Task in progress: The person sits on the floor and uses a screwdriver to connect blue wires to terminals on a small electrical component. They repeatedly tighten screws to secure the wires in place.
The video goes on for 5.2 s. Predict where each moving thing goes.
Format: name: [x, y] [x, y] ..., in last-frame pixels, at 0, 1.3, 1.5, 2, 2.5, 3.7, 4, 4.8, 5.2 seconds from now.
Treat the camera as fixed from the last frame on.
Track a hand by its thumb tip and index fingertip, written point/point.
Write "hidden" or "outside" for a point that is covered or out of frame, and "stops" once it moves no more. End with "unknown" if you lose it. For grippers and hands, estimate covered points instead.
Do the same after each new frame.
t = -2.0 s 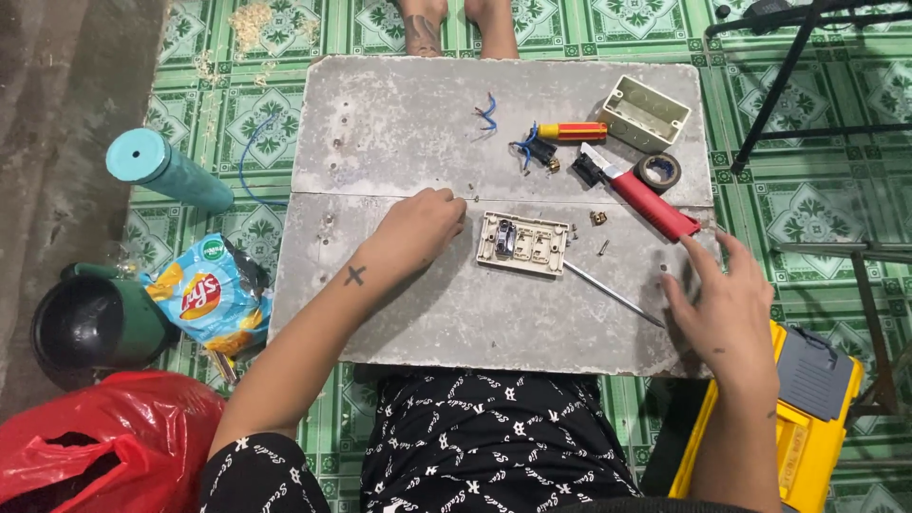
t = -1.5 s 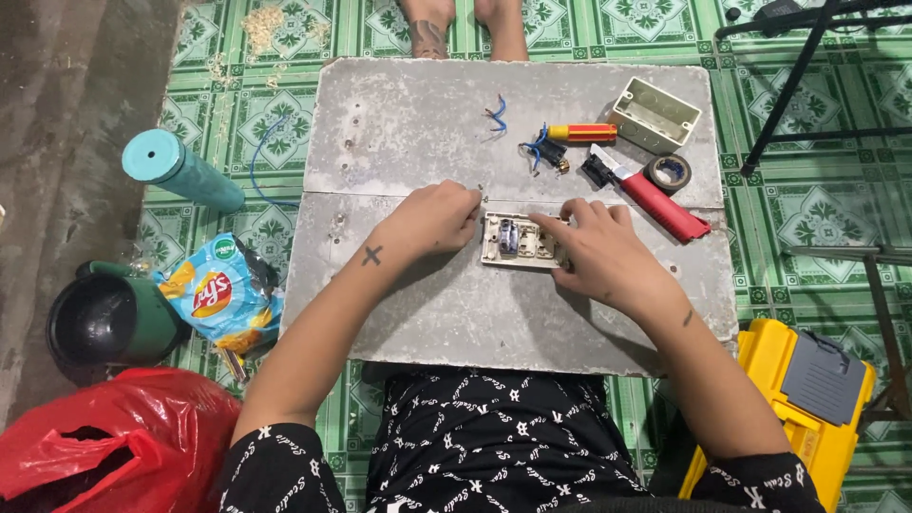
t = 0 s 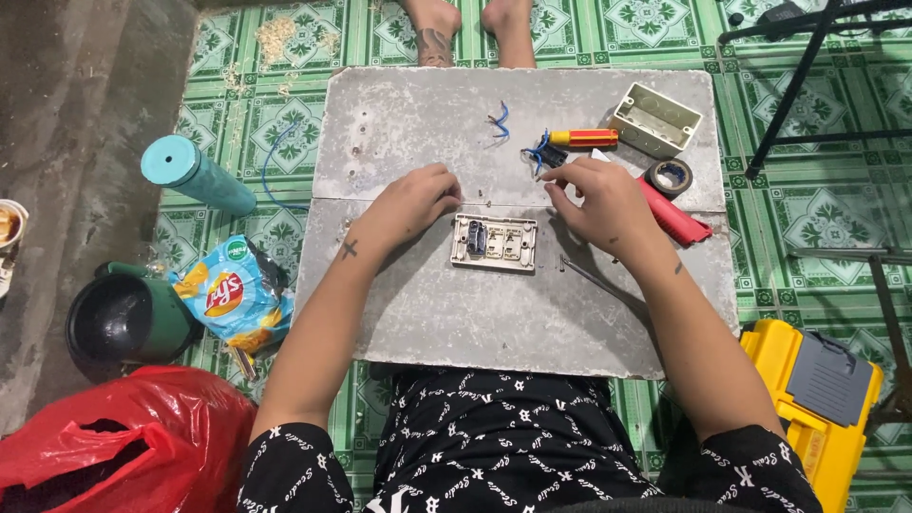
cream switch plate with black terminal module: [494, 242] [494, 243] [495, 240] [490, 235] [481, 198] [516, 242] stops
short blue wire: [537, 154] [537, 154] [537, 154] [537, 154] [537, 154] [537, 154] [537, 154] [535, 143] [519, 150]
left hand: [456, 203]/[451, 199] [487, 243]/[494, 206] [479, 261]/[495, 209] [469, 249]/[483, 208] [461, 210]/[469, 180] [496, 260]/[502, 228] [497, 255]/[501, 222] [502, 250]/[500, 222] [501, 243]/[499, 220]
right hand: [552, 186]/[544, 178] [525, 214]/[523, 207] [537, 212]/[534, 205] [547, 208]/[544, 198] [559, 211]/[556, 204] [556, 204]/[550, 172] [545, 193]/[534, 177] [526, 200]/[524, 161] [531, 206]/[529, 167]

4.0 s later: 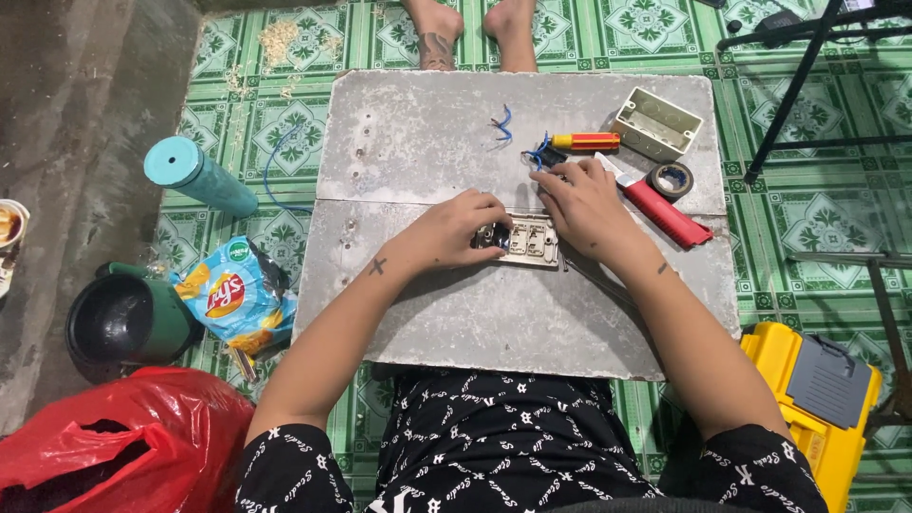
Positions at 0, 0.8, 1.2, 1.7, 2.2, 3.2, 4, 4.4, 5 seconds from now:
short blue wire: [537, 154] [538, 147] [522, 154] [496, 183] [493, 193] [508, 205] stops
left hand: [499, 257]/[503, 225] [504, 252]/[503, 225] [503, 246]/[502, 223] [482, 186]/[498, 153] [483, 182]/[482, 178] [494, 202]/[496, 198] [497, 213]/[494, 209] [495, 217]/[500, 203] [494, 227]/[497, 209]
right hand: [547, 196]/[536, 180] [528, 204]/[527, 165] [533, 209]/[532, 171] [523, 219]/[506, 190] [523, 214]/[513, 200] [522, 213]/[521, 209] stops

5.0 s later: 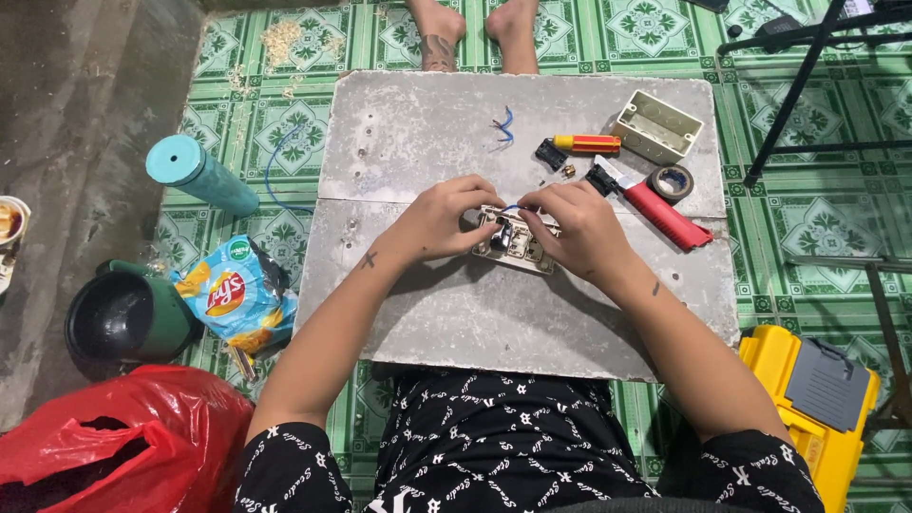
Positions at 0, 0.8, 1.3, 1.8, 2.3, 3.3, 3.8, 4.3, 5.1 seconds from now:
cream switch plate with black terminal module: [513, 239] [510, 241] [510, 240] [507, 240] [518, 239] [495, 182] [493, 175] [501, 174] [501, 189]
short blue wire: [512, 208] [508, 215] [507, 214] [504, 220] [518, 206] [462, 128] [459, 125] [458, 129] [465, 145]
left hand: [495, 226]/[497, 209] [488, 252]/[495, 215] [488, 251]/[495, 214] [495, 262]/[496, 214] [488, 261]/[502, 211] [471, 212]/[475, 153] [474, 207]/[478, 152] [476, 185]/[484, 145] [478, 173]/[474, 162]
right hand: [525, 209]/[522, 204] [521, 217]/[517, 210] [520, 217]/[516, 210] [518, 222]/[513, 216] [554, 181]/[544, 174] [499, 232]/[484, 210] [502, 239]/[504, 237] [536, 208]/[543, 202] [556, 179]/[549, 177]

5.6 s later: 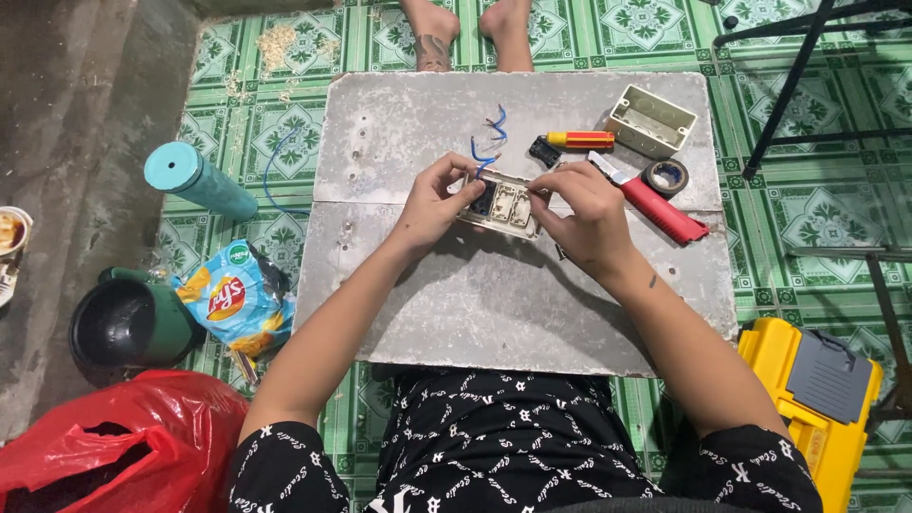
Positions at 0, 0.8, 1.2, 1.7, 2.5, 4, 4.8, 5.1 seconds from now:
cream switch plate with black terminal module: [500, 204] [506, 219] [507, 222] [508, 225] [507, 214] [505, 205] stops
short blue wire: [482, 161] [508, 186] [510, 191] [511, 193] [501, 176] [491, 166] [486, 156] [484, 153]
silver screwdriver: [587, 272] [587, 272] [587, 272] [587, 272] [587, 272] [622, 235] [568, 191] [565, 190]
left hand: [485, 185]/[478, 175] [493, 199]/[491, 188] [497, 204]/[495, 194] [496, 207]/[494, 197] [491, 196]/[488, 187] [484, 187]/[478, 180] [479, 179]/[475, 174] [477, 178]/[474, 170]
right hand: [535, 188]/[531, 186] [512, 197]/[517, 190] [512, 199]/[513, 190] [511, 200]/[511, 193] [532, 182]/[524, 175] [618, 206]/[628, 219] [625, 178]/[606, 179] [598, 174]/[609, 178]

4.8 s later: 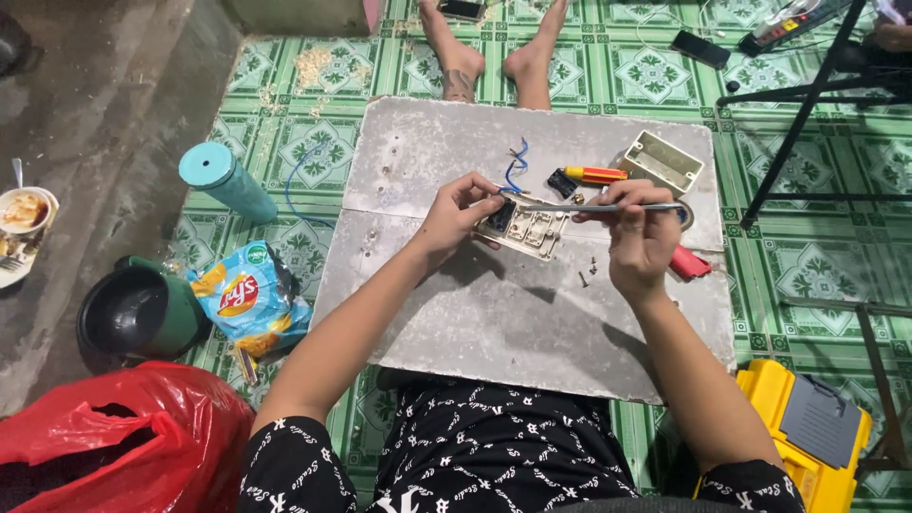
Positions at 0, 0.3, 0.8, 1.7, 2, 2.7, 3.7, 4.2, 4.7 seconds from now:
silver screwdriver: [598, 208] [595, 206] [590, 211] [586, 211] [585, 210] [577, 208] [569, 214] stops
right hand: [643, 205]/[625, 206] [618, 201]/[627, 206] [615, 209]/[623, 210] [602, 208]/[617, 209] [599, 208]/[614, 209] [579, 210]/[598, 208] [579, 221]/[583, 210] stops

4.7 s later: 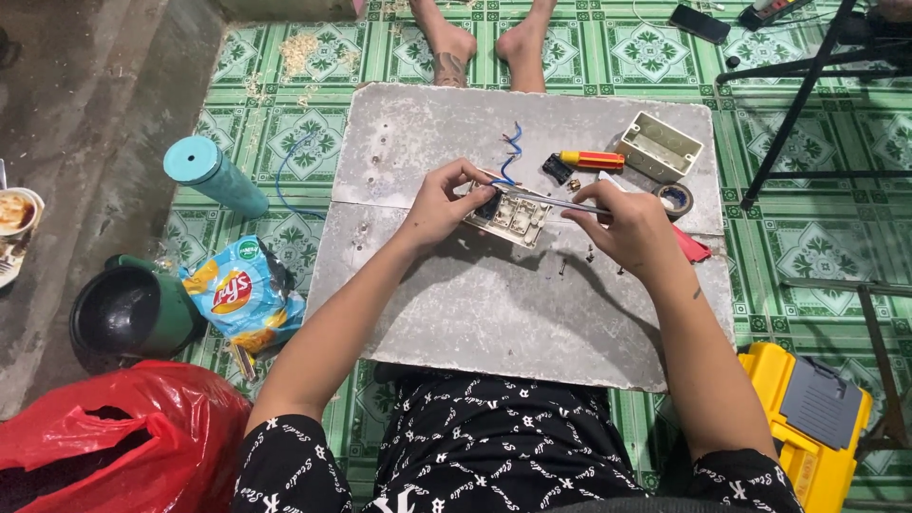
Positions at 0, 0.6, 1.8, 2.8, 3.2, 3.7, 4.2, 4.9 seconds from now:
right hand: [572, 210]/[577, 198] [569, 211]/[574, 205] [565, 213]/[580, 213] [558, 225]/[575, 209] [559, 223]/[572, 211] [559, 227]/[571, 211] stops

